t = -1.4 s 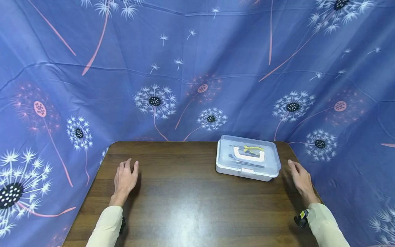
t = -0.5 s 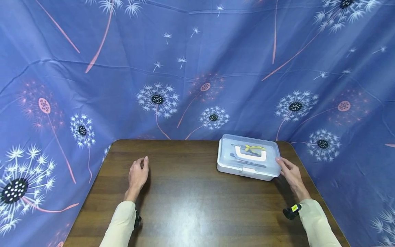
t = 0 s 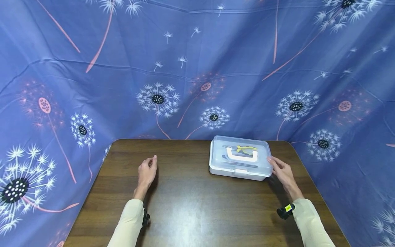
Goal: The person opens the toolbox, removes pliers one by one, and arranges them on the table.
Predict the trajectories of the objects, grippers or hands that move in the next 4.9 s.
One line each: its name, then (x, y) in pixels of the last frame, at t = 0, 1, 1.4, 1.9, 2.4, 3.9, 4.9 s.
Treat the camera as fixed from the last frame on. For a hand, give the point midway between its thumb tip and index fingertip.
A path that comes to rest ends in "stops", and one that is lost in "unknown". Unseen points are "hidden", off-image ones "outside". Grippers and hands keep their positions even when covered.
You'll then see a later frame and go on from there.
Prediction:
white toolbox with clear lid: (241, 158) (222, 160) (215, 161) (210, 162) (209, 167) (208, 180) (209, 182)
yellow needle-nose pliers: (243, 149) (224, 150) (217, 151) (212, 152) (209, 157) (210, 170) (210, 170)
left hand: (157, 159) (177, 159) (184, 157) (186, 158) (183, 163) (180, 173) (179, 165)
right hand: (275, 158) (255, 158) (248, 158) (243, 159) (242, 163) (249, 185) (220, 207)

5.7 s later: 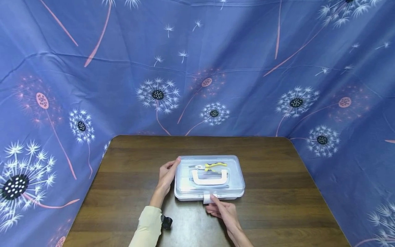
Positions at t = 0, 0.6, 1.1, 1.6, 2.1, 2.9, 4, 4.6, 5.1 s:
white toolbox with clear lid: (209, 178) (209, 178) (209, 178) (209, 178) (209, 178) (210, 176) (209, 167) stops
right hand: (214, 201) (216, 209) (217, 208) (234, 206) (242, 188) (248, 173) (244, 139) (238, 139) (235, 145)

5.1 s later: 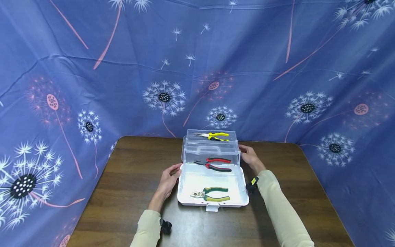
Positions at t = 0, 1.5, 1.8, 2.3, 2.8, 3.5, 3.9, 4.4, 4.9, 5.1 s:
yellow needle-nose pliers: (214, 136) (213, 135) (213, 135) (212, 137) (213, 138) (215, 133) (230, 132) (247, 139) (257, 158) (257, 166)
right hand: (242, 149) (220, 134) (217, 135) (215, 137) (215, 137) (218, 134) (234, 130) (253, 138) (263, 158) (264, 166)

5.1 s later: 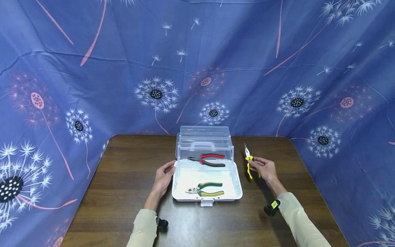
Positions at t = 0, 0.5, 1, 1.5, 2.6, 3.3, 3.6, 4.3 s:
yellow needle-nose pliers: (249, 161) (250, 170) (250, 171) stops
red and black pliers: (206, 160) (206, 160) (206, 160) (206, 160) (205, 160) (203, 163) (202, 164) (219, 155)
right hand: (256, 161) (255, 170) (258, 172) (254, 161) (212, 158) (206, 165) (201, 166) (219, 155)

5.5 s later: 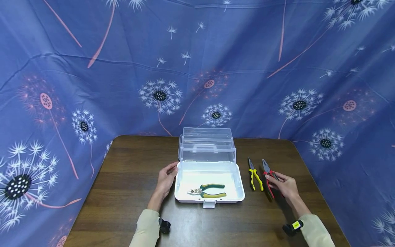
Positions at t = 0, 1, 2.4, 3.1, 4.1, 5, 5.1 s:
red and black pliers: (270, 177) (273, 185) (275, 187) stops
green and yellow pliers: (206, 191) (206, 191) (206, 191) (205, 191) (213, 184) (257, 170) (263, 171)
right hand: (276, 175) (279, 184) (221, 184) (208, 193) (211, 188) (260, 168) (266, 169)

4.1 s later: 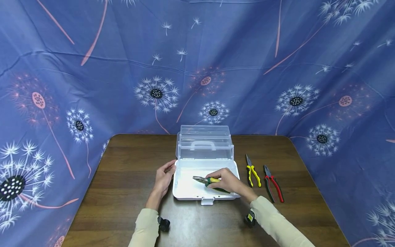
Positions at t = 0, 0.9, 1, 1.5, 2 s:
green and yellow pliers: (211, 182) (254, 167) (261, 167) (285, 177) (294, 192)
right hand: (209, 186) (258, 165) (263, 165) (290, 174) (299, 190)

